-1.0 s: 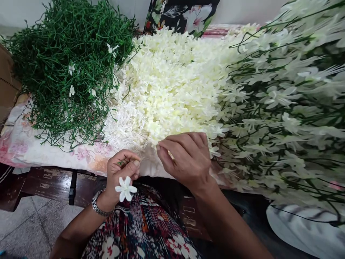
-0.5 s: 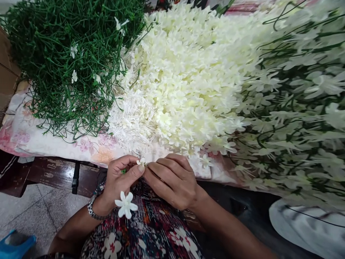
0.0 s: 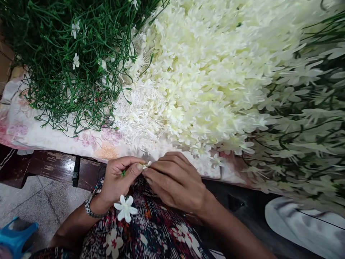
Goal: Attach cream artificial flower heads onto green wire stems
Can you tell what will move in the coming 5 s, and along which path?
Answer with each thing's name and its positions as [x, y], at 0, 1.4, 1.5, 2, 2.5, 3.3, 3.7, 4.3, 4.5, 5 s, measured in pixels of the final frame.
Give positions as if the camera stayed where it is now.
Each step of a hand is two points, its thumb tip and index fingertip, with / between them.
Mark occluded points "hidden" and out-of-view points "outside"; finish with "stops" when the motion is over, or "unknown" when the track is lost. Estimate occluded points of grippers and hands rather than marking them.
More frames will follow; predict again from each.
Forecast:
green wire stem with a white flower: [125, 183] [136, 183] [137, 184] [138, 181] [139, 182] [135, 182] [134, 184] [136, 185] [137, 185] [141, 186]
cream flower head: [146, 165] [153, 159] [153, 161] [152, 164] [152, 164] [149, 158] stops
left hand: [142, 166]/[147, 165] [149, 163]/[156, 155] [151, 165]/[158, 157] [152, 166]/[158, 159] [154, 168]/[160, 162] [150, 162]/[154, 150] [150, 161]/[149, 154] [153, 161]/[152, 155] [152, 161]/[152, 155] [149, 162]/[152, 154]
right hand: [151, 179]/[145, 173] [160, 162]/[158, 164] [161, 164]/[160, 167] [160, 166]/[157, 170] [158, 168]/[156, 168] [157, 163]/[155, 164] [157, 161]/[154, 163] [159, 158]/[156, 162] stops

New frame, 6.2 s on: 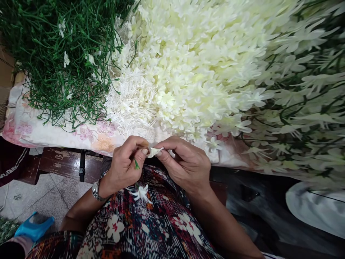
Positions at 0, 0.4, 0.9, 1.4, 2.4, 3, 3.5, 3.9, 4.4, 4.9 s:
green wire stem with a white flower: [137, 173] [142, 171] [150, 163] [150, 167] [150, 165] [150, 163] [152, 163] [152, 163] [152, 161] [146, 161]
cream flower head: [154, 152] [155, 153] [152, 174] [167, 162] [159, 159] [158, 158] [159, 158] [158, 157] [158, 155] [155, 152]
left hand: [147, 150]/[150, 147] [152, 152]/[156, 153] [152, 156]/[160, 155] [152, 154]/[156, 155] [151, 155]/[156, 158] [151, 153]/[153, 158] [151, 152]/[154, 158] [151, 152]/[153, 158] [151, 150]/[153, 158] [149, 149]/[149, 152]
right hand: [157, 152]/[155, 150] [157, 153]/[156, 152] [160, 174]/[153, 174] [170, 159]/[166, 156] [164, 158]/[162, 160] [159, 157]/[156, 155] [159, 158]/[157, 158] [159, 155]/[158, 156] [159, 154]/[157, 155] [159, 155]/[158, 149]

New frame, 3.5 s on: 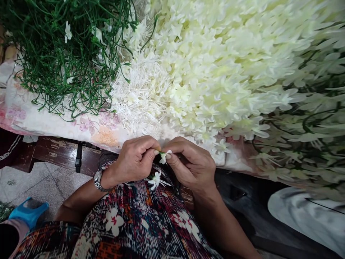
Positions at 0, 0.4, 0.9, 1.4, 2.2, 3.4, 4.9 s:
green wire stem with a white flower: [157, 161] [157, 161] [157, 159] [151, 158] [152, 158] [155, 154] [157, 153]
cream flower head: [164, 156] [164, 155] [164, 153] [161, 150] [160, 147] [161, 142] [160, 142]
left hand: [157, 150]/[160, 156] [157, 149]/[159, 156] [157, 148]/[158, 155] [155, 146]/[155, 150] [155, 143]/[154, 147] [153, 142]/[156, 145] [153, 140]/[157, 144]
right hand: [165, 156]/[163, 156] [165, 153]/[164, 154] [165, 152]/[163, 153] [166, 153]/[167, 147] [165, 154]/[171, 145] [165, 145]/[164, 144] [163, 144]/[161, 144]

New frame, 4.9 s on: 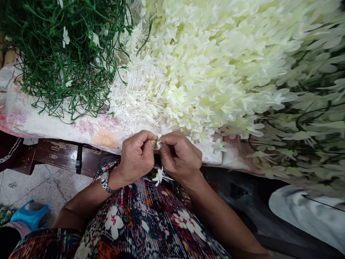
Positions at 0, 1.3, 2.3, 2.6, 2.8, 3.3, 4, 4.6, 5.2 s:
green wire stem with a white flower: [156, 154] [156, 161] [156, 155] [154, 153] [154, 152] [154, 150] [155, 149] stops
cream flower head: [158, 143] [162, 150] [161, 150] [159, 148] [157, 145] [157, 142] [159, 143] stops
left hand: [151, 141]/[156, 145] [158, 151]/[159, 150] [154, 150]/[159, 152] [152, 148]/[156, 150] [151, 146]/[156, 149] [152, 142]/[156, 145] [151, 143]/[155, 149] [155, 142]/[158, 148] [154, 141]/[158, 148]
right hand: [161, 144]/[159, 145] [168, 156]/[164, 154] [169, 154]/[163, 154] [166, 149]/[163, 151] [164, 147]/[160, 148] [162, 145]/[160, 145] stops

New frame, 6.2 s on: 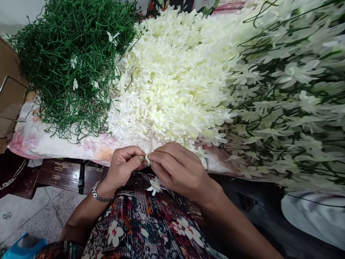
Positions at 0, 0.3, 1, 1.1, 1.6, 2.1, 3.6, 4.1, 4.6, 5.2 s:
green wire stem with a white flower: [144, 171] [146, 167] [142, 170] [143, 173] [141, 177] [141, 177] hidden hidden hidden hidden
left hand: [145, 157]/[145, 165] [146, 155]/[146, 163] [147, 152]/[145, 157] [147, 154]/[147, 158] [147, 155]/[145, 164] [147, 156]/[148, 164] [130, 154]/[138, 147] [126, 151]/[132, 145] [131, 151]/[138, 147] [136, 151]/[144, 146]
right hand: [154, 161]/[150, 159] [155, 157]/[151, 159] [163, 159]/[157, 150] [160, 160]/[155, 153] [155, 159]/[152, 159] [155, 159]/[151, 159] unknown

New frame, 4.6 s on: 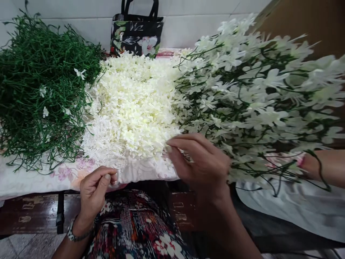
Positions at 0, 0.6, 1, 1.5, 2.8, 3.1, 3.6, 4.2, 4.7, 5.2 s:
cream flower head: hidden hidden [122, 181] [112, 174] [122, 177] [121, 179] [119, 180] [119, 184] [119, 179] [121, 178]
thin white stamen: hidden hidden hidden hidden [129, 175] [129, 176] [123, 179] hidden hidden hidden
bare green wire stem: hidden hidden hidden hidden hidden hidden hidden hidden [31, 170] [29, 179]
left hand: [109, 176]/[115, 171] [113, 175]/[120, 169] [118, 183]/[122, 181] [108, 176]/[109, 178] [118, 180]/[117, 172] [118, 177]/[118, 176] [120, 180]/[119, 181] [115, 184]/[120, 183] [32, 180]/[26, 176] [22, 191]/[26, 190]
right hand: [164, 146]/[162, 142] [157, 138]/[153, 134] [124, 180]/[119, 179] [127, 162]/[126, 164] [126, 178]/[125, 177] [126, 180]/[125, 178] [126, 183]/[123, 175] [122, 183]/[118, 181] [122, 179]/[120, 178] [125, 179]/[121, 179]

